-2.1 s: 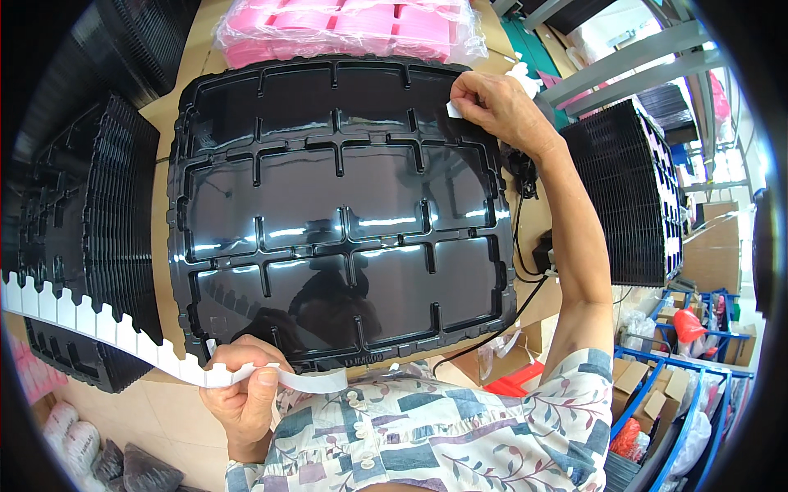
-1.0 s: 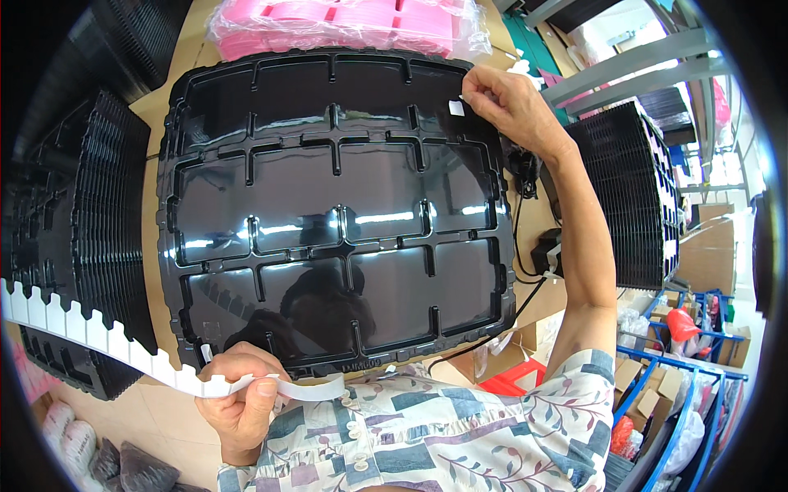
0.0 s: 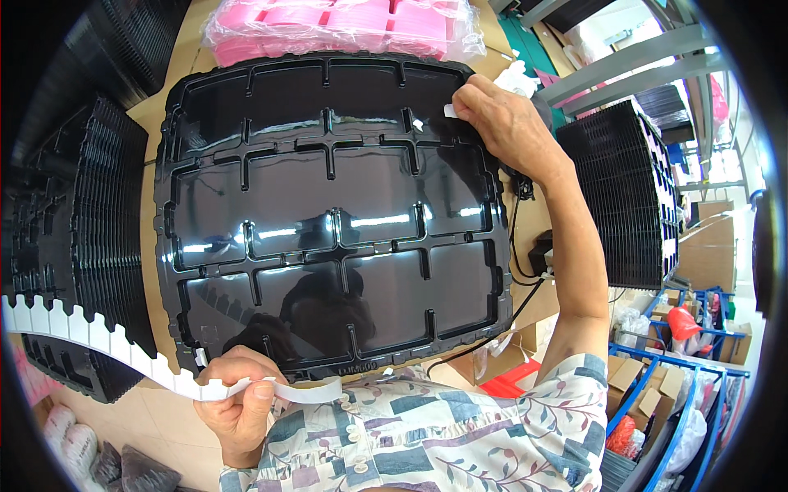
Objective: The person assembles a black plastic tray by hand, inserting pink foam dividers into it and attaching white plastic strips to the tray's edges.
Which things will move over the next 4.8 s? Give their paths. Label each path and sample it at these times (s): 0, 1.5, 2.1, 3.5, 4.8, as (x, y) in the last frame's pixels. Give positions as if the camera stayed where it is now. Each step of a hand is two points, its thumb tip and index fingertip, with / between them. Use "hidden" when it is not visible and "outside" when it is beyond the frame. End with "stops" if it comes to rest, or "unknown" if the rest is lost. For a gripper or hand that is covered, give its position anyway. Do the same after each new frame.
long white strip of adhesive tabs: (98, 335) (98, 334) (157, 311) (173, 297) (174, 307)
small white adhesive tab: hidden hidden hidden (489, 269) (468, 271)
left hand: (266, 378)/(262, 368) (260, 371)/(256, 366) (356, 371)/(354, 340) (336, 339)/(336, 321) (336, 344)/(333, 331)
right hand: (461, 110)/(465, 104) (493, 156)/(498, 162) (544, 360)/(543, 351) (498, 265)/(504, 260) (467, 277)/(479, 260)

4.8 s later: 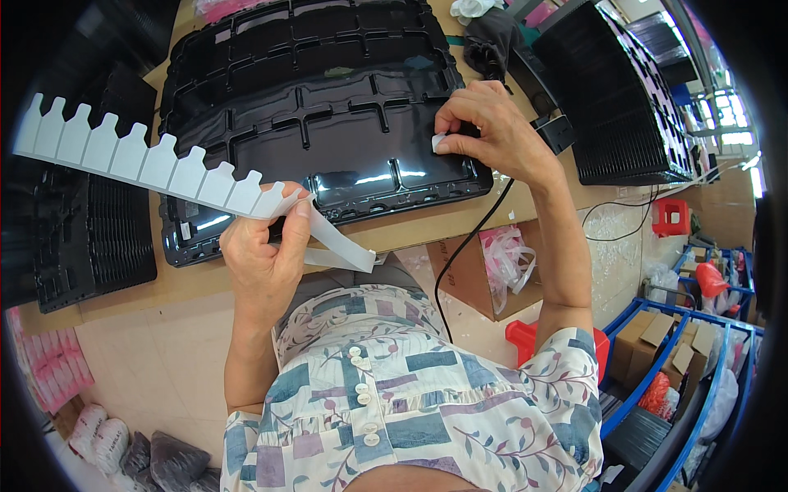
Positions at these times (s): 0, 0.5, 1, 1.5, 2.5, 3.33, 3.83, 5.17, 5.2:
long white strip of adhesive tabs: (160, 165) (162, 163) (162, 167) (162, 174) (161, 184) (160, 187) (101, 262) hidden hidden
small white adhesive tab: (440, 144) (441, 144) (440, 146) (441, 146) (443, 147) (497, 184) hidden hidden hidden
left hand: (302, 206)/(300, 196) (304, 204)/(302, 194) (304, 207)/(304, 196) (306, 210)/(306, 201) (307, 212)/(307, 205) (305, 218)/(304, 208) (204, 316)/(189, 288) outside outside
right hand: (440, 149)/(450, 133) (444, 134)/(450, 130) (445, 134)/(452, 130) (450, 135)/(459, 134) (452, 137)/(462, 139) (496, 179)/(506, 175) (545, 253)/(543, 247) (553, 224)/(555, 213) (527, 192)/(531, 180)

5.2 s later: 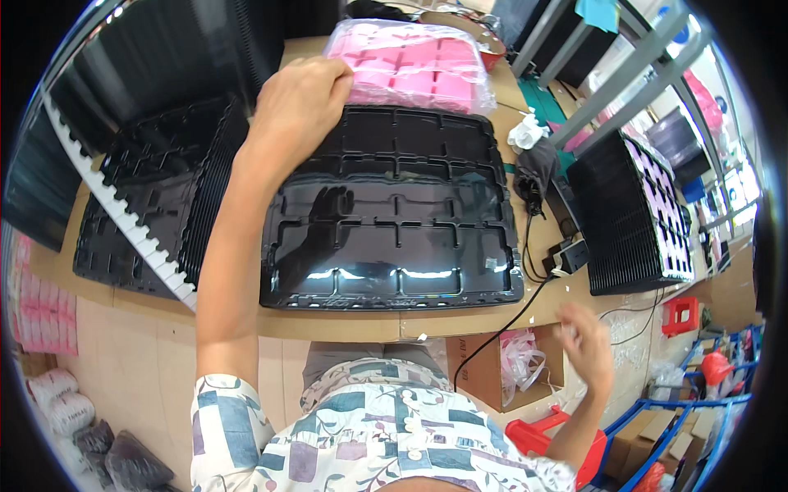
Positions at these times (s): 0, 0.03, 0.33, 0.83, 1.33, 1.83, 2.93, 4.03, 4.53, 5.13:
pink foam sheet with cross slots: hidden hidden hidden hidden (389, 62) (374, 81) (401, 194) (391, 194) (374, 199) (367, 195)
clear plastic bag of pink foam sheets: (409, 66) (409, 66) (409, 66) (395, 58) (393, 44) (409, 110) stops
left hand: (331, 90)/(326, 81) (333, 79)/(327, 73) (374, 116)/(367, 103) (369, 121)/(360, 107) (375, 58)/(384, 74) (317, 57)/(318, 59) (277, 245)/(279, 234) (279, 258)/(278, 249) stops
right hand: (560, 325)/(563, 316) (542, 299)/(546, 291) (428, 91)/(432, 91) (414, 91)/(422, 91) (431, 31)/(437, 39) (393, 122)/(407, 60) (505, 264)/(501, 250) (505, 277)/(496, 263) (510, 280)/(502, 272) (506, 281)/(497, 269)

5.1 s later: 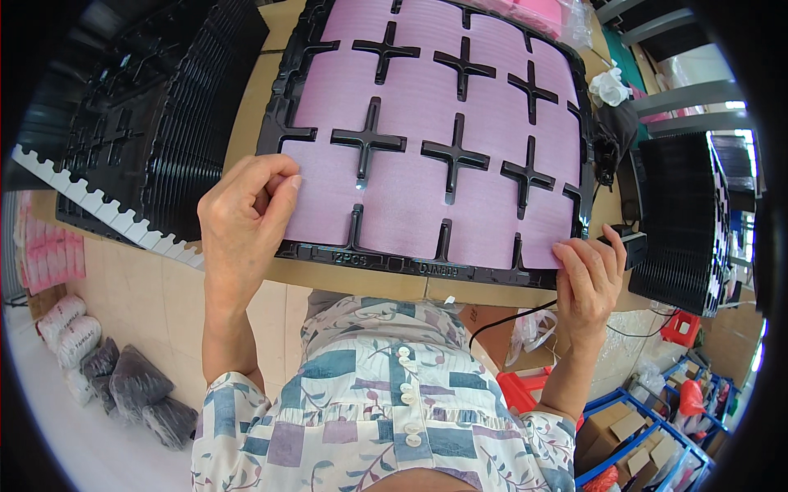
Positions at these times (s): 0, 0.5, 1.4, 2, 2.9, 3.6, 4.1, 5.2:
left hand: (288, 179)/(287, 171) (277, 178)/(276, 170) (302, 185)/(289, 176) (300, 188)/(287, 175) (289, 199)/(285, 157) (303, 192)/(293, 176) (295, 196)/(283, 175) (308, 200)/(301, 177)
right hand: (566, 259)/(562, 245) (562, 261)/(559, 244) (568, 265)/(563, 241) (570, 260)/(563, 240) (567, 259)/(567, 237) (568, 260)/(564, 246) (561, 259)/(562, 245) (552, 280)/(572, 242)

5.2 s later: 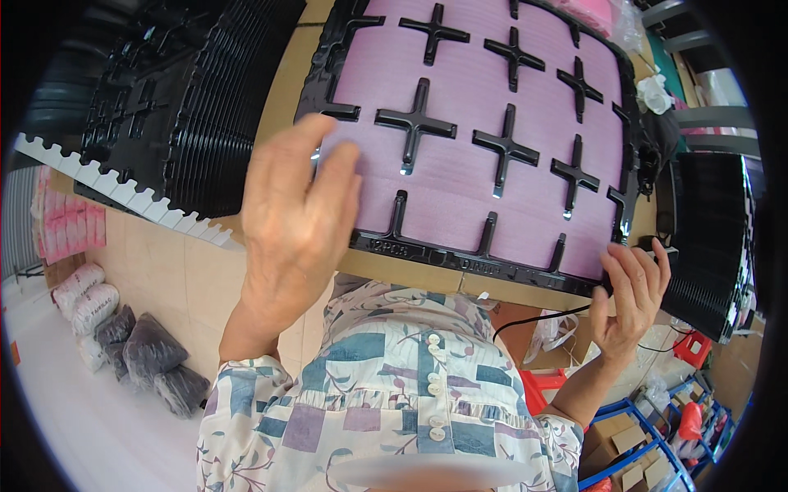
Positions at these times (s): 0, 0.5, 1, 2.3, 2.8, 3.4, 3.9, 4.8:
black plastic tray: (478, 96) (478, 96) (478, 96) (495, 94) (504, 85) (485, 100) stops
pink foam sheet with cross slots: (478, 96) (478, 96) (478, 96) (499, 91) (507, 82) (484, 100) (488, 98) (476, 94)
left hand: (347, 182)/(342, 157) (397, 248)/(389, 156) (440, 45)/outside (334, 107)/(318, 70) (330, 83)/(312, 48) (367, 54)/(339, 10) stops
right hand: (586, 288)/(609, 251) (580, 307)/(602, 235) (598, 103)/(611, 87) (609, 212)/(620, 188) (616, 206)/(633, 179) outside (398, 4)/outside outside

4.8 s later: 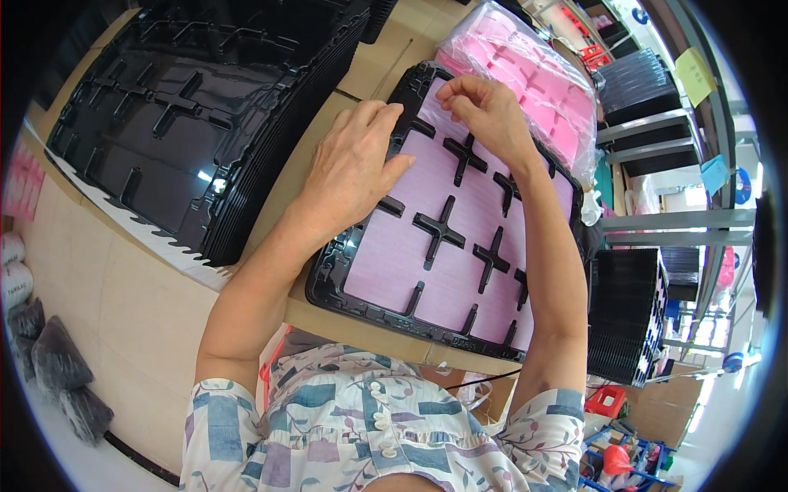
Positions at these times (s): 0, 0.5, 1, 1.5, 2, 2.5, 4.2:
left hand: (405, 158)/(395, 107) (404, 154)/(390, 106) (423, 196)/(430, 148) stops
right hand: (453, 103)/(442, 100) (485, 122)/(461, 100) (461, 107)/(463, 99) (457, 102)/(463, 100) (444, 104)/(450, 99) (447, 104)/(453, 104) (430, 116)/(429, 103)

